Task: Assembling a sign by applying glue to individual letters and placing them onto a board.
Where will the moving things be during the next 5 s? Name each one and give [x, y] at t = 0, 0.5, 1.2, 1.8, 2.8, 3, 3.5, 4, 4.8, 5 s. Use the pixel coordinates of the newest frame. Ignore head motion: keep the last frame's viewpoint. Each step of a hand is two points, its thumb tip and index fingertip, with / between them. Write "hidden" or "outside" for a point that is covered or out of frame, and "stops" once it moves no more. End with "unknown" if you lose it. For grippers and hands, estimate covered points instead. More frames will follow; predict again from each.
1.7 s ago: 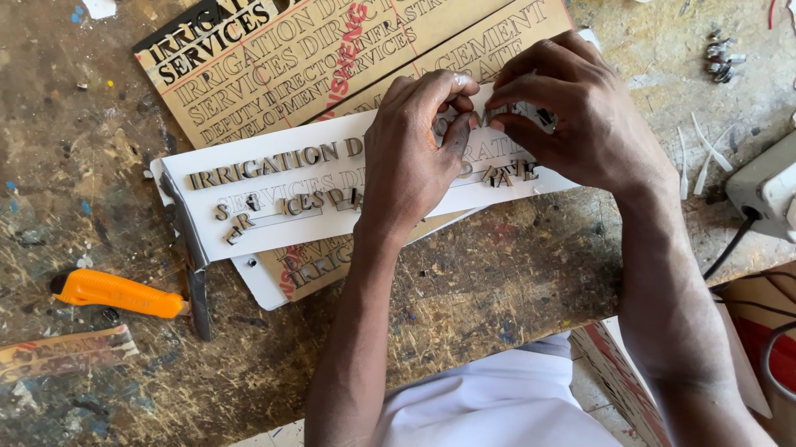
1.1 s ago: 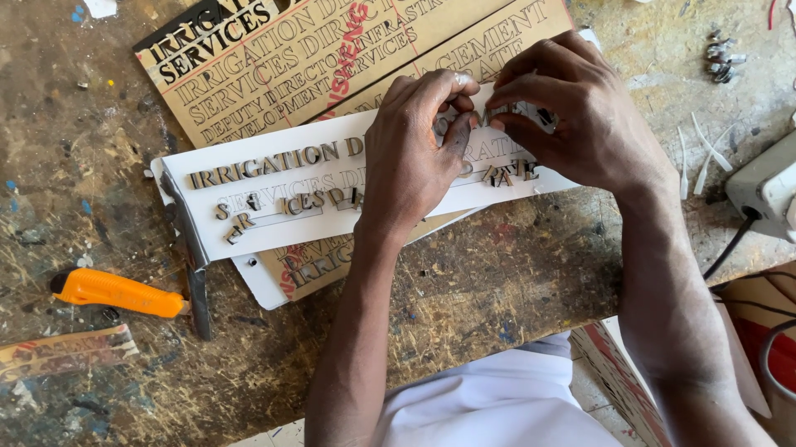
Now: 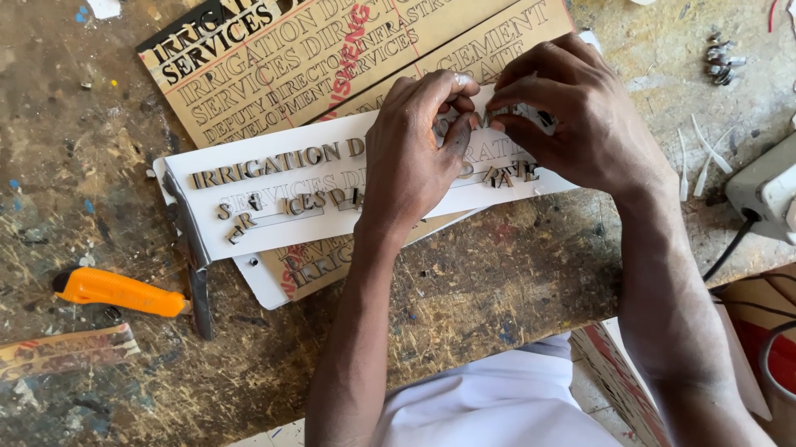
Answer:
left hand: [465, 120]/[473, 98] [464, 113]/[470, 90] [465, 122]/[472, 93] [471, 123]/[473, 101] [481, 118]/[472, 92] [481, 118]/[471, 95] [481, 120]/[472, 96] [481, 119]/[472, 97] [475, 121]/[483, 110] [473, 118]/[481, 107]

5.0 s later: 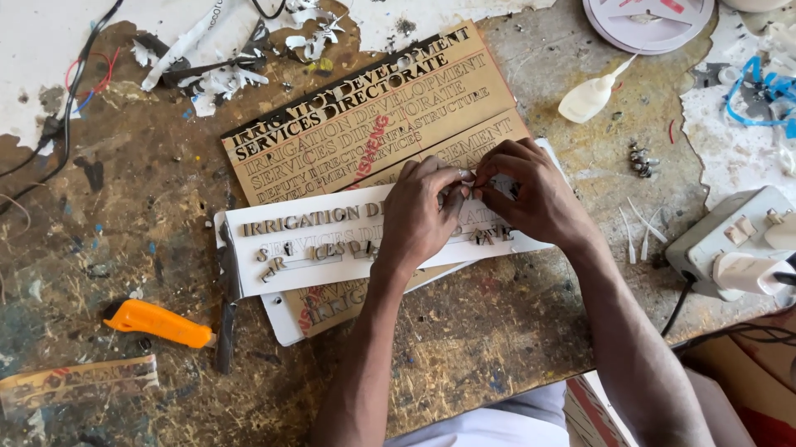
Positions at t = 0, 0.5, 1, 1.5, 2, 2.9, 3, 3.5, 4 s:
right hand: [478, 193]/[482, 186] [484, 186]/[482, 179] [486, 182]/[480, 176] [482, 182]/[478, 178] [482, 182]/[478, 176] [594, 105]/[592, 103] [625, 100]/[619, 98] [585, 107]/[580, 106] [619, 114]/[686, 71]

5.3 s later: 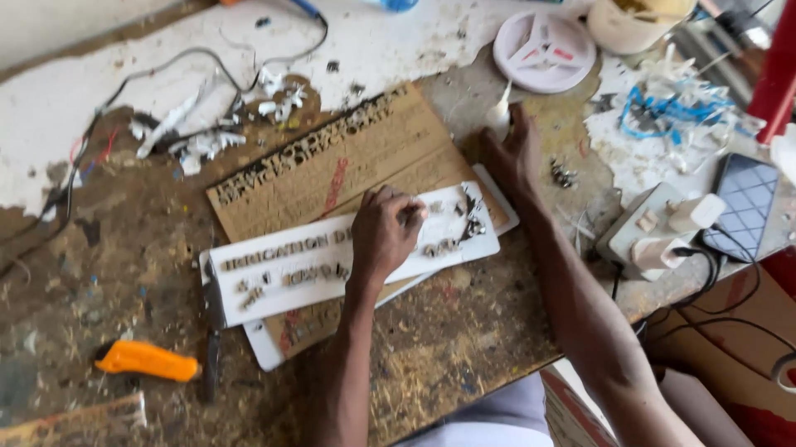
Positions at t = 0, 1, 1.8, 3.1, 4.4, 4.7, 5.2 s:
left hand: [420, 214]/[419, 212] [424, 204]/[428, 197] [421, 205]/[427, 206] stops

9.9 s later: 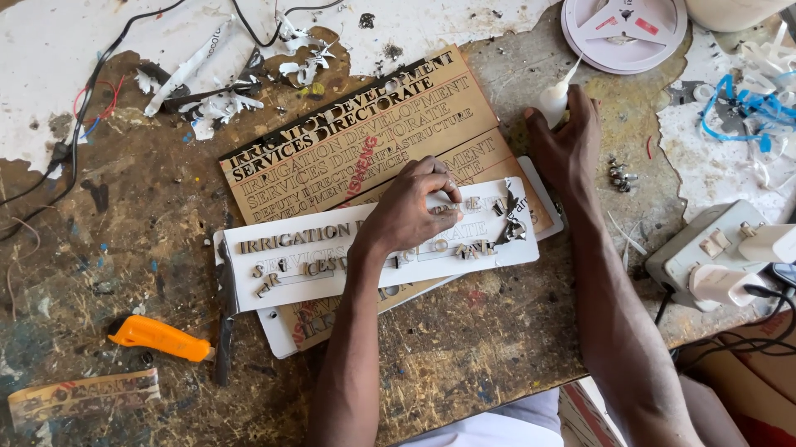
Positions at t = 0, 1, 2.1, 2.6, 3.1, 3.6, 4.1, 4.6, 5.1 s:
white glue squeeze bottle: [552, 103] [552, 103] [550, 103] [554, 93] [556, 111] [555, 187] [541, 171] [550, 92] [531, 131]
small cut-out letter M: [458, 206] [457, 204] hidden hidden hidden hidden hidden [438, 189] [438, 189]
small cut-out letter E: [473, 204] [473, 204] [472, 201] [469, 202] [466, 198] [467, 191] [459, 172] [439, 152] [432, 152]
left hand: [450, 218]/[453, 208] [456, 205]/[453, 207] [469, 210]/[470, 196] [463, 209]/[465, 195] [461, 207]/[463, 192] [464, 202]/[465, 191] [456, 179]/[458, 167] [439, 160]/[439, 146] [429, 162]/[429, 146]
right hand: [529, 110]/[552, 108] [530, 111]/[552, 108] [529, 111]/[549, 109] [533, 103]/[560, 60] [552, 105]/[553, 103] [549, 183]/[567, 174] [534, 165]/[559, 156] [546, 86]/[546, 83] [531, 117]/[524, 123]

